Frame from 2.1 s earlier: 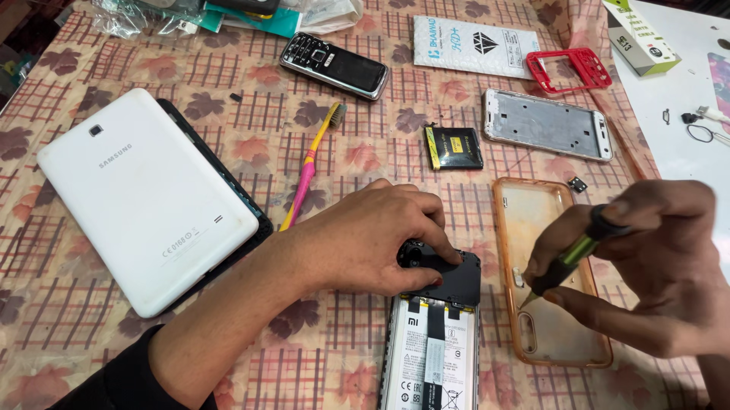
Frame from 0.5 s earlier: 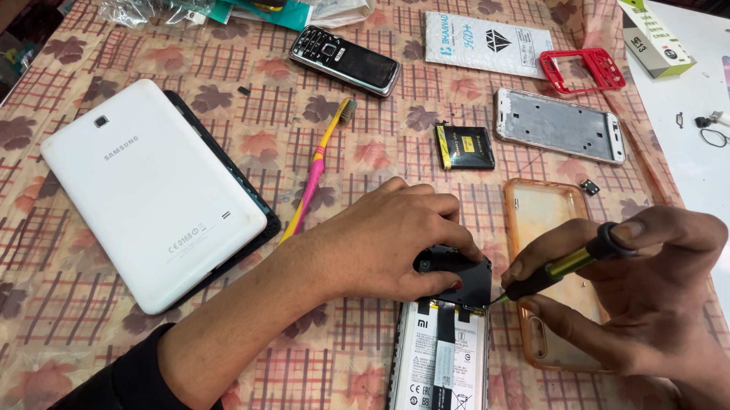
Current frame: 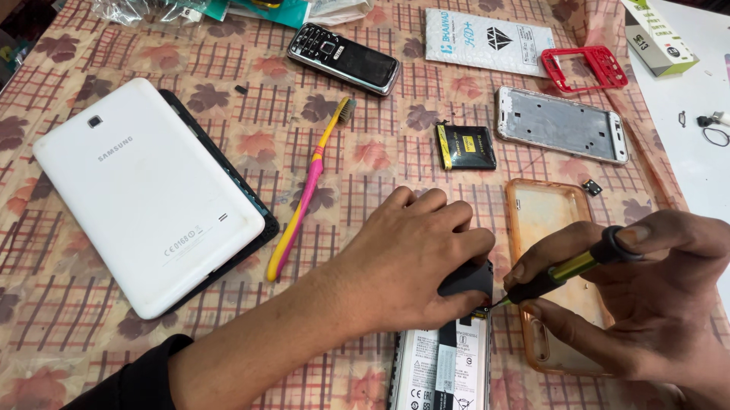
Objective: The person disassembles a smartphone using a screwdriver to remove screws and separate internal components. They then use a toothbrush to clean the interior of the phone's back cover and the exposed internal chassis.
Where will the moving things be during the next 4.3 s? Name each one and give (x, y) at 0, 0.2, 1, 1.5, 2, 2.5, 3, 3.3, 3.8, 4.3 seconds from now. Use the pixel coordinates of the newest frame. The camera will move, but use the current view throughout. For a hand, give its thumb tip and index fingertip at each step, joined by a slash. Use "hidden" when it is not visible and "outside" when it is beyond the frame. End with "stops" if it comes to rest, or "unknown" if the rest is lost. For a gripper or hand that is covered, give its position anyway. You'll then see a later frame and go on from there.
black and green precision screwdriver: (567, 270) (563, 269) (661, 284) (648, 278) (633, 253) (645, 236) (652, 257) (688, 266) (696, 280) (693, 281)
opened Mi smartphone with exposed battery: (444, 344) (438, 346) (501, 370) (500, 369) (499, 387) (502, 385) (507, 382) (523, 385) (526, 387) (519, 385)
left hand: (475, 308)/(471, 253) (477, 311)/(469, 256) (532, 328)/(515, 269) (527, 330)/(512, 267) (525, 344)/(517, 259) (533, 330)/(529, 259) (526, 337)/(521, 270) (533, 346)/(546, 276) (541, 349)/(543, 284) (536, 348)/(536, 289)
right hand: (543, 319)/(611, 241) (550, 319)/(610, 237) (631, 333)/(711, 253) (614, 327)/(679, 243) (606, 302)/(696, 204) (621, 272)/(708, 172) (623, 299)/(710, 197) (662, 315)/outside (658, 330)/outside (651, 330)/outside

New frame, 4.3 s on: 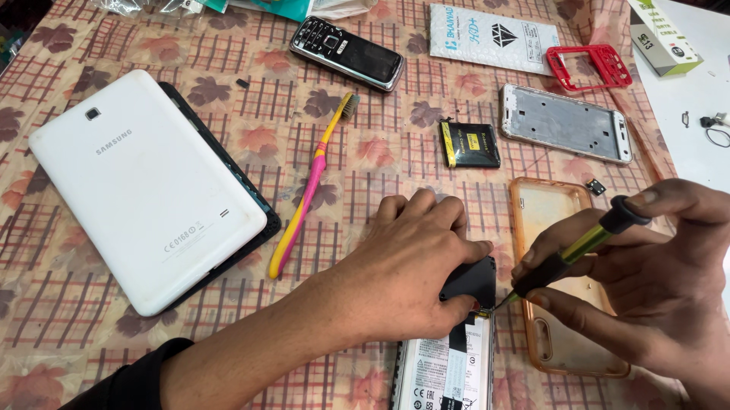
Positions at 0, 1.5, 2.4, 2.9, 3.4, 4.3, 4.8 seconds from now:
black and green precision screwdriver: (574, 251) (574, 292) (594, 283) (578, 260) (501, 331) (497, 313) (497, 311)
left hand: (463, 313)/(471, 265) (464, 317)/(479, 264) (467, 315)/(481, 262) (466, 319)/(467, 272) (468, 317)/(461, 273) (460, 311)/(457, 279) (456, 309)/(456, 280)
right hand: (548, 294)/(613, 191) (601, 278)/(539, 288) (553, 322)/(561, 281) (561, 309)/(548, 265) (523, 342)/(505, 319) (527, 329)/(508, 296) (534, 331)/(511, 292)

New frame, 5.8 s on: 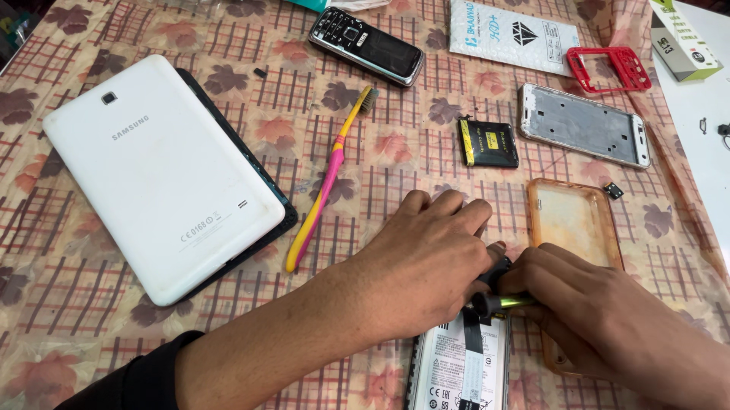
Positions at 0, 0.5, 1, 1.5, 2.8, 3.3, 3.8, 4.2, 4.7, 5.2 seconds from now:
black and green precision screwdriver: (511, 302) (632, 251) (613, 258) (615, 263) (610, 263) (607, 281) (606, 299) (596, 297) (598, 303) (598, 275)
left hand: (452, 288)/(469, 267) (484, 303)/(490, 265) (480, 302)/(486, 263) (482, 301)/(489, 262) (485, 300)/(490, 261) (484, 301)/(491, 261) (481, 303)/(479, 271) (485, 303)/(490, 262) (482, 300)/(477, 270) (443, 277)/(453, 252)
right hand: (535, 324)/(511, 291) (610, 272)/(593, 257) (586, 275)/(580, 255) (587, 281)/(577, 265) (587, 279)/(583, 252) (569, 308)/(586, 266) (647, 277)/(573, 287) (563, 323)/(558, 285) (627, 283)/(570, 295) (575, 314)/(554, 276)

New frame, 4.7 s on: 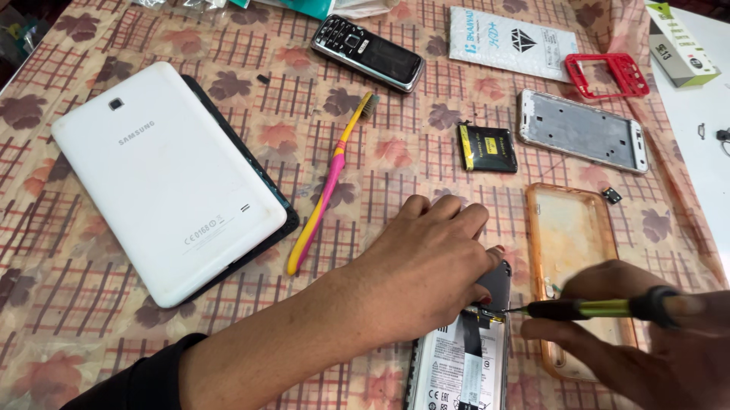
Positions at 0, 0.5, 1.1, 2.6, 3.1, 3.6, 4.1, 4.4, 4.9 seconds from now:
black and green precision screwdriver: (591, 309) (590, 281) (570, 312) (607, 252) (637, 250) (589, 256) (585, 256) (585, 258) (576, 264)
left hand: (475, 304)/(471, 275) (437, 281)/(447, 256) (426, 299)/(444, 255) (431, 266)/(434, 248) (435, 269)/(456, 250) (442, 297)/(458, 274) (444, 295)/(455, 273) (446, 296)/(458, 273) (442, 286)/(457, 291)
right hand: (619, 289)/(564, 300) (568, 319)/(547, 281) (581, 286)/(572, 264) (589, 279)/(627, 228) (601, 283)/(596, 256) (560, 274)/(668, 200) (555, 274)/(662, 204) (556, 280)/(661, 209) (552, 285)/(642, 221)

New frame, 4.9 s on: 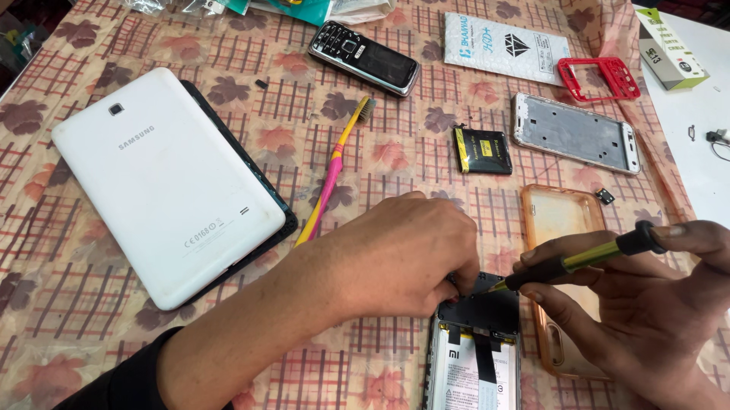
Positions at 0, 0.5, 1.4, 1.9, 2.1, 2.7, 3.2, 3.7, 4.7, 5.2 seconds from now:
black and green precision screwdriver: (573, 262) (582, 266) (581, 283) (583, 284) (583, 285) (583, 285) (583, 284) (587, 287) (578, 287) (586, 281)
left hand: (441, 287)/(455, 292) (453, 299)/(456, 301) (448, 298)/(453, 288) (440, 309)/(458, 285) (441, 309)/(455, 287) (442, 310)/(453, 284) (441, 308)/(454, 283) (442, 308)/(456, 291) (440, 304)/(449, 300) (442, 299)/(445, 294)
right hand: (549, 283)/(636, 219) (546, 293)/(557, 253) (547, 314)/(548, 275) (553, 315)/(562, 278) (549, 311)/(557, 276) (553, 320)/(551, 281) (563, 315)/(542, 281) (547, 306)/(548, 274) (546, 314)/(545, 285) (549, 300)/(553, 268)

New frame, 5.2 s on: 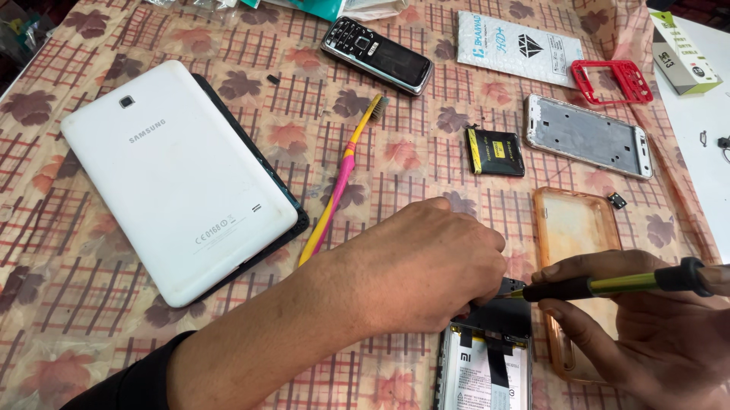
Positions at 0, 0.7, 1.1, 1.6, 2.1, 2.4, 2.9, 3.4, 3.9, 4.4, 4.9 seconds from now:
black and green precision screwdriver: (598, 286) (593, 288) (579, 291) (576, 305) (634, 210) (639, 239) (644, 238) (659, 226) (596, 248) (580, 250) (584, 253)
left hand: (450, 300)/(453, 295) (454, 310)/(455, 288) (449, 298)/(436, 271) (447, 300)/(438, 272) (447, 307)/(448, 277) (445, 303)/(441, 279) (450, 305)/(439, 264) (442, 298)/(441, 267) (453, 318)/(452, 279) stops
right hand: (558, 304)/(563, 272) (557, 304)/(565, 272) (563, 320)/(597, 271) (594, 323)/(530, 287) (619, 229)/(621, 201) (628, 256)/(659, 183) (636, 257)/(657, 190) (641, 240)/(638, 216) (563, 258)/(674, 191) (549, 261)/(653, 207) (550, 266)/(622, 207)

